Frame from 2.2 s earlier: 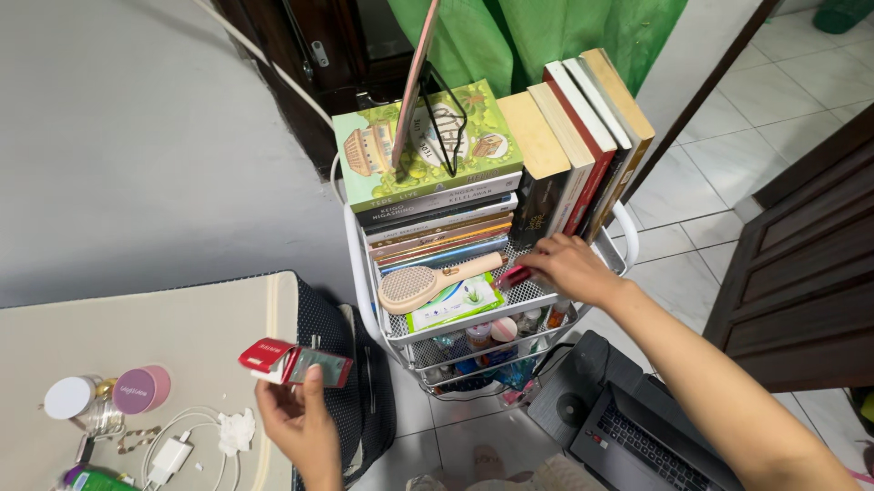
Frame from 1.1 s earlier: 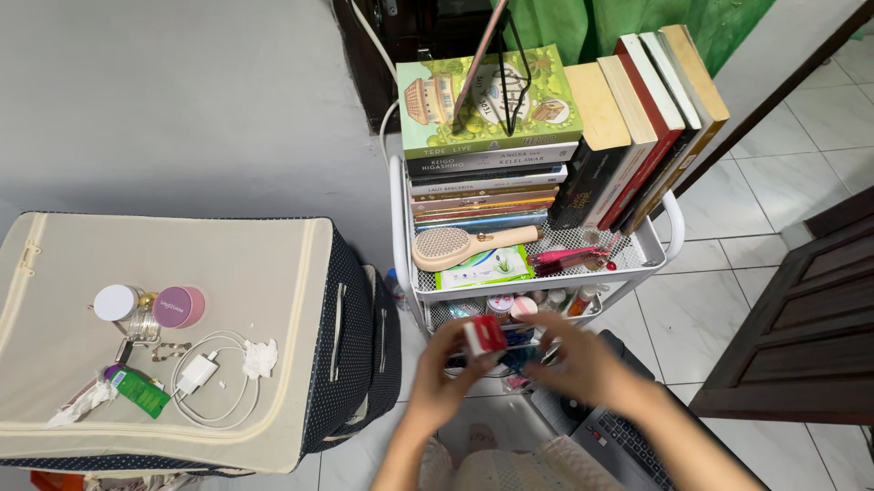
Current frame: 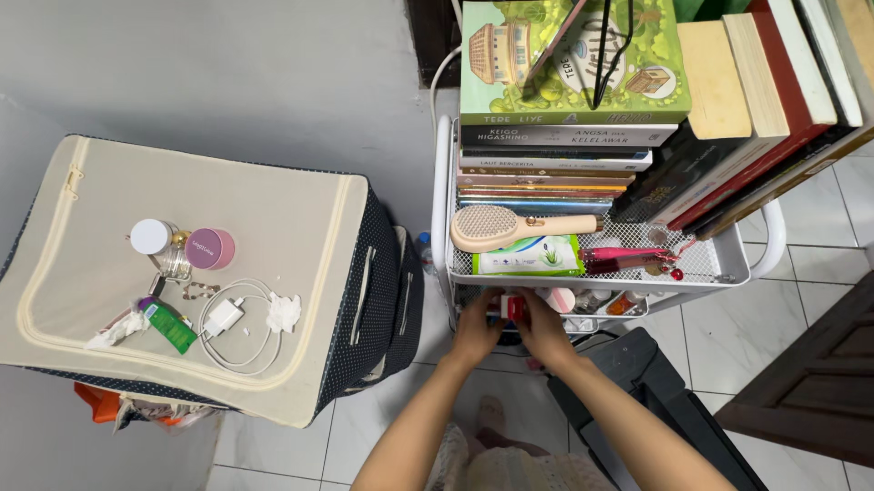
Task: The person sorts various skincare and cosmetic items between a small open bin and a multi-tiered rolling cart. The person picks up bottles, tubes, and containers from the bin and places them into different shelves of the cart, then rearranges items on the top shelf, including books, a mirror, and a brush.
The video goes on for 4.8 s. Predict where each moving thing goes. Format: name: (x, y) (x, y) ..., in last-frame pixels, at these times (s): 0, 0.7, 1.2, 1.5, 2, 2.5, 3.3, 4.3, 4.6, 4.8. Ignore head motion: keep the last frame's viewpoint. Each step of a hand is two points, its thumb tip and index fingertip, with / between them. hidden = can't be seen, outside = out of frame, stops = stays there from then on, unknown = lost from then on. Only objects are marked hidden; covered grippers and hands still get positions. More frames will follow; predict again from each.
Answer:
round pink jar: (209, 248) (209, 248) (209, 248) (209, 248) (209, 248) (209, 248) (200, 244) (291, 292) (438, 340) (485, 350)
glass bottle with gold cap: (176, 256) (176, 256) (176, 256) (176, 256) (176, 256) (176, 256) (168, 246) (169, 283) (291, 286) (338, 300)
left hand: (501, 324)/(501, 291) (508, 301)/(500, 285) (508, 304)/(500, 286) (508, 304)/(500, 280) (507, 306)/(494, 280) (300, 366)/(289, 352) (172, 269)/(143, 248) (191, 286)/(151, 270) (307, 295)/(276, 272) (356, 313)/(327, 288)
right hand: (519, 321)/(520, 289) (519, 305)/(517, 277) (519, 303)/(522, 281) (519, 300)/(521, 276) (515, 298)/(520, 272) (376, 343)/(368, 334) (203, 267)/(181, 221) (292, 321)/(290, 266) (428, 364)/(448, 314) (476, 372)/(497, 321)

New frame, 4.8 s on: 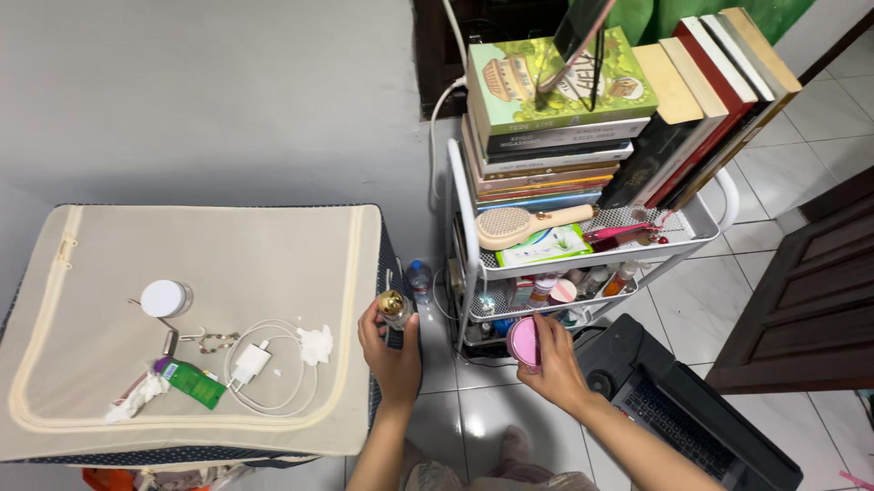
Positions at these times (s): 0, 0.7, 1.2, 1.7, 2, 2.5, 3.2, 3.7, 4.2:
round pink jar: (527, 341) (481, 297) hidden hidden hidden (497, 291) (497, 291) hidden hidden
glass bottle with gold cap: (393, 311) (424, 358) (436, 373) (450, 360) (487, 343) (576, 325) (517, 314) hidden hidden
left hand: (415, 319)/(384, 301) (443, 363)/(411, 348) (452, 380)/(422, 364) (462, 366)/(437, 349) (502, 350)/(476, 330) (571, 344)/(567, 307) (514, 356)/(505, 329) (513, 340)/(491, 304) (499, 338)/(488, 309)
right hand: (521, 364)/(533, 312) (493, 307)/(485, 283) (477, 296)/(467, 260) (481, 296)/(474, 274) (498, 313)/(487, 303) (574, 347)/(574, 309) (519, 325)/(517, 297) (494, 295)/(489, 282) (483, 286)/(476, 264)

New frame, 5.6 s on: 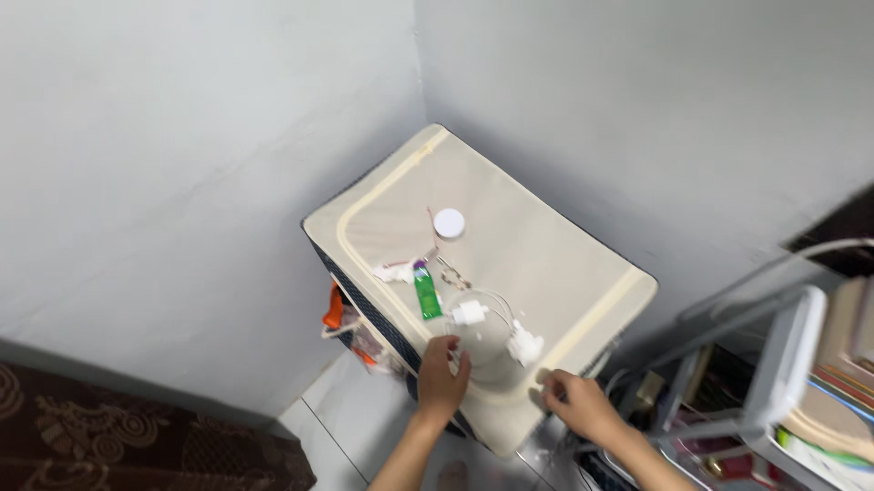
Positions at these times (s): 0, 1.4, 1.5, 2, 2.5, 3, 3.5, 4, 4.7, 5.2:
white-lidded jar: (449, 222) (449, 222) (449, 222) (449, 232) (474, 226) outside outside outside outside outside
green tube with purple cap: (426, 292) (514, 285) (528, 295) (568, 340) (614, 364) (789, 479) outside outside outside outside
smartwatch with pink strap: (430, 254) (413, 217) (415, 211) (430, 201) (457, 200) (727, 439) outside outside outside outside
left hand: (469, 359)/(459, 344) (418, 229)/(411, 224) (430, 225)/(415, 207) (460, 249)/(438, 189) (482, 250)/(468, 185) outside/(780, 466) outside outside outside outside
right hand: (546, 398)/(551, 389) (512, 294)/(516, 294) (526, 305)/(532, 303) (565, 356)/(573, 352) (608, 369)/(619, 366) (757, 466)/(742, 467) outside outside outside outside

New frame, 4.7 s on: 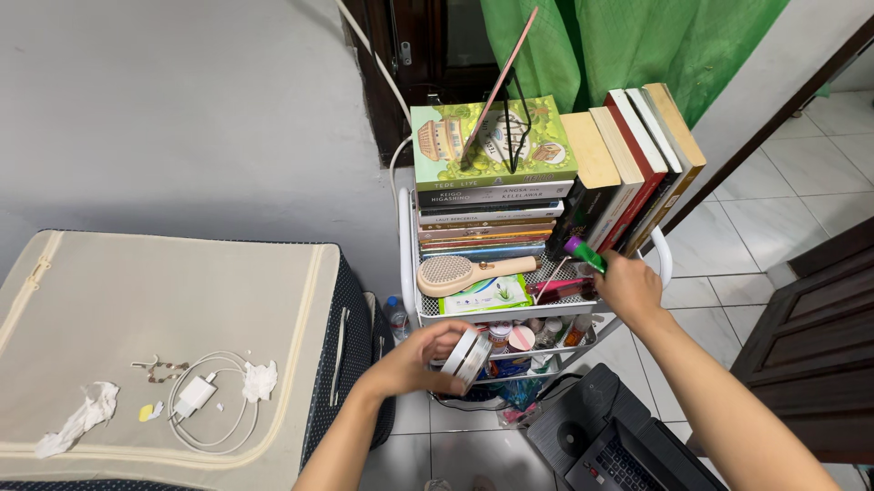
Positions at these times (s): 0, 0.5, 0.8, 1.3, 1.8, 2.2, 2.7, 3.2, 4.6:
white-lidded jar: (467, 357) (448, 379) (424, 377) (405, 417) (396, 433) (382, 431) (375, 375) (391, 316) hidden
green tube with purple cap: (589, 255) (576, 256) (582, 257) (521, 371) (460, 374) (442, 342) hidden hidden (441, 345)
smartwatch with pink strap: (563, 271) (546, 266) (550, 265) (558, 256) stops
left hand: (462, 396)/(478, 336) (451, 424)/(458, 360) (436, 419)/(433, 352) (421, 447)/(406, 389) (411, 461)/(400, 406) (403, 459)/(389, 409) (393, 393)/(366, 355) (403, 334)/(391, 298) (414, 322)/(420, 308)
right hand: (598, 275)/(604, 264) (592, 274)/(597, 269) (583, 276)/(592, 256) (518, 370)/(511, 366) (467, 382)/(461, 363) (448, 344)/(441, 326) (450, 344)/(442, 329) (446, 343)/(435, 326) (444, 344)/(448, 327)

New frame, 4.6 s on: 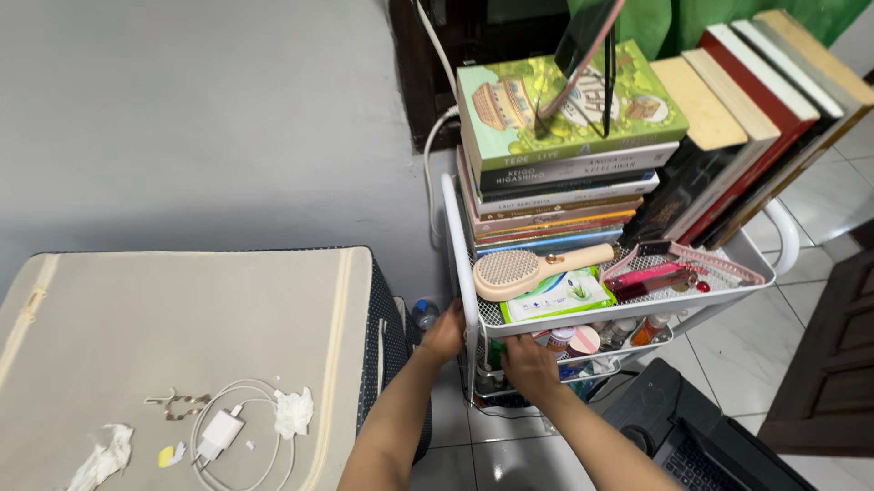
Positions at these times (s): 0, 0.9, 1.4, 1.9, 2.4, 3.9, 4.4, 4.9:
green tube with purple cap: (494, 355) (492, 333) stops
white charger with coiled cable: (231, 435) (231, 435) (231, 435) (231, 435) (249, 414) (552, 238) (567, 242) (572, 258)
crumpled white tissue wad: (292, 413) (292, 413) (292, 413) (276, 388) (289, 385) (644, 255) (623, 247) (628, 274)
left hand: (463, 330)/(468, 314) (350, 489)/outside outside (195, 447)/(167, 441) (241, 416)/(198, 382) (551, 255)/(500, 222) (562, 262)/(519, 232) (565, 284)/(517, 230)
right hand: (503, 357)/(506, 337) (459, 436)/(459, 427) (303, 434)/(294, 407) (262, 421)/(270, 377) (273, 404)/(283, 383) (617, 231)/(616, 225) (606, 237)/(607, 226) (618, 244)/(630, 219)

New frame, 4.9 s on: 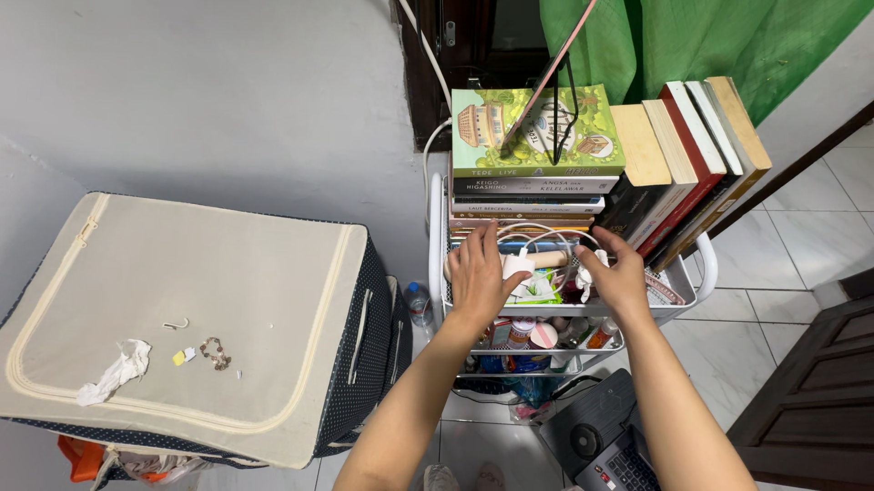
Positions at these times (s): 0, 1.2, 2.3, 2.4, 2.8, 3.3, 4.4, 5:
white charger with coiled cable: (538, 255) (438, 279) hidden hidden hidden hidden hidden hidden
crumpled white tissue wad: (587, 277) (295, 374) hidden hidden hidden hidden hidden hidden
long crumpled white tissue: (115, 372) (115, 372) hidden hidden hidden hidden (227, 353) hidden
beaded bracelet: (214, 353) (214, 353) (236, 310) (236, 312) (298, 278) hidden hidden hidden
small yellow and white wrapper: (183, 356) (183, 356) (183, 356) (183, 356) (193, 339) hidden (238, 350) hidden
left hand: (528, 275)/(494, 225) (250, 395)/(229, 384) (146, 346)/(146, 331) (149, 345)/(160, 322) (194, 342)/(177, 332) (189, 348)/(192, 341) (204, 319)/(234, 331) (160, 308)/(163, 306)
right hand: (579, 249)/(594, 230) (280, 353)/(280, 360) (230, 315)/(238, 305) (231, 313)/(242, 305) (283, 270)/(284, 266) (267, 313)/(274, 305) (231, 329)/(236, 329) (240, 354)/(242, 346)

